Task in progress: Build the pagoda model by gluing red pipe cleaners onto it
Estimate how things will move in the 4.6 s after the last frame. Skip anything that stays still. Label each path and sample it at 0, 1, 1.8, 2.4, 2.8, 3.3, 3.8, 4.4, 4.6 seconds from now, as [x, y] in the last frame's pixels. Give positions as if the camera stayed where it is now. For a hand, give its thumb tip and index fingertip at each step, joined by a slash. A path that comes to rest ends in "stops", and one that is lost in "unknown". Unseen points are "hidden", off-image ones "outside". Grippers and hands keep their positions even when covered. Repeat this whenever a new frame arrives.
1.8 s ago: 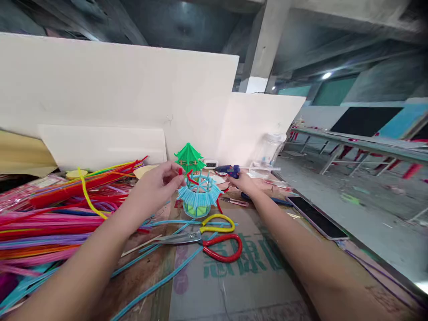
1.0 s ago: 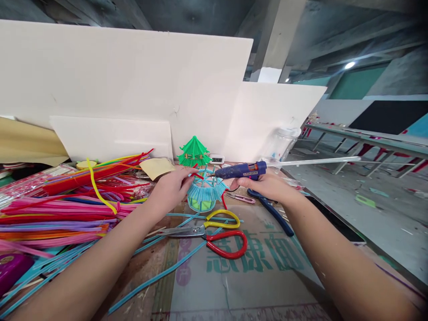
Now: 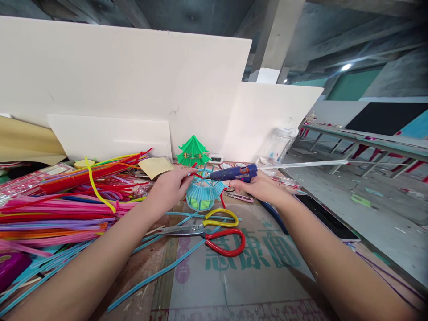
blue hot glue gun: [239, 173] [238, 173] [241, 171] [251, 167] [249, 169] [249, 168] [249, 168] [258, 159] [244, 160]
right hand: [229, 182]/[233, 186] [228, 181]/[226, 180] [231, 179]/[235, 189] [242, 176]/[240, 184] [241, 176]/[251, 188] [241, 177]/[240, 180] [241, 177]/[240, 180] [249, 166]/[246, 180] [238, 165]/[238, 168]

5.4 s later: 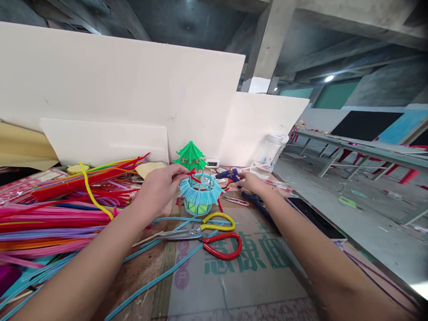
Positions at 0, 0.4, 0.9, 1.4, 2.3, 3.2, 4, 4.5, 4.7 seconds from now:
short red pipe cleaner: [193, 177] [200, 178] [200, 180] [200, 180] [201, 182] [199, 181] [204, 180] stops
left hand: [186, 174]/[188, 174] [197, 181]/[195, 184] [200, 184]/[197, 185] [195, 178]/[199, 177] [194, 180]/[197, 181] [193, 179]/[199, 177] [205, 182]/[207, 180] stops
right hand: [237, 184]/[237, 180] [223, 173]/[221, 175] [202, 182]/[201, 181] [207, 178]/[207, 178] [205, 180]/[205, 180] [211, 174]/[207, 172] [208, 189]/[204, 191] stops

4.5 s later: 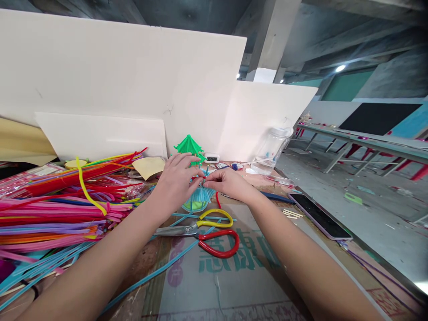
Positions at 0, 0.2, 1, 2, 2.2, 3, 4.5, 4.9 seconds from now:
short red pipe cleaner: [201, 177] [201, 177] hidden [195, 177] [195, 177] [193, 176] [192, 178] [200, 178]
left hand: [201, 178]/[203, 176] [200, 178]/[202, 176] [202, 178]/[202, 177] [188, 167]/[194, 165] [185, 170]/[190, 166] [189, 175]/[195, 174] [191, 176]/[194, 178] [197, 176]/[202, 174]
right hand: [203, 185]/[201, 188] [203, 185]/[201, 187] [203, 185]/[201, 187] [209, 178]/[209, 182] [209, 168]/[208, 170] [200, 177]/[198, 178] [198, 178]/[198, 178] [216, 173]/[210, 173]

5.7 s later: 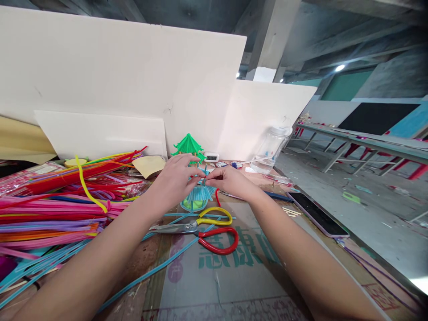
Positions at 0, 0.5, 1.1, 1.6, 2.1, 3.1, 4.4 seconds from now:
short red pipe cleaner: [202, 177] [186, 167] stops
short red pipe cleaner: [217, 196] [217, 196] [217, 196] [217, 196] [217, 196] [218, 193] [205, 173]
left hand: [198, 177]/[203, 177] [193, 172]/[194, 159] [194, 185]/[189, 162] [196, 186]/[191, 160] [191, 184]/[185, 158] [186, 172]/[183, 150] [205, 175]/[200, 183]
right hand: [205, 183]/[203, 185] [217, 176]/[210, 174] [218, 167]/[214, 171] [221, 168]/[216, 165] [217, 167]/[215, 168] [223, 194]/[217, 193] [209, 174]/[206, 176]

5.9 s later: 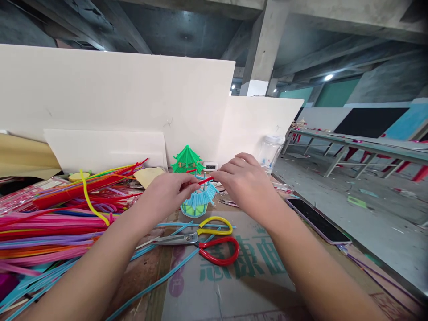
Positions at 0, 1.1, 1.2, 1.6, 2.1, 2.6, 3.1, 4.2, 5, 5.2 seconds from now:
short red pipe cleaner: [205, 180] [208, 175] [207, 176] [202, 182] [196, 185] stops
left hand: [201, 183]/[196, 190] [200, 192]/[185, 163] unknown
right hand: [218, 179]/[213, 179] [217, 172]/[214, 174] [217, 172]/[213, 174] [210, 178]/[206, 180] [204, 183]/[201, 184] [205, 183]/[199, 183] [205, 184]/[199, 185] [206, 185]/[200, 186] [207, 188]/[201, 187] [208, 188]/[202, 188]

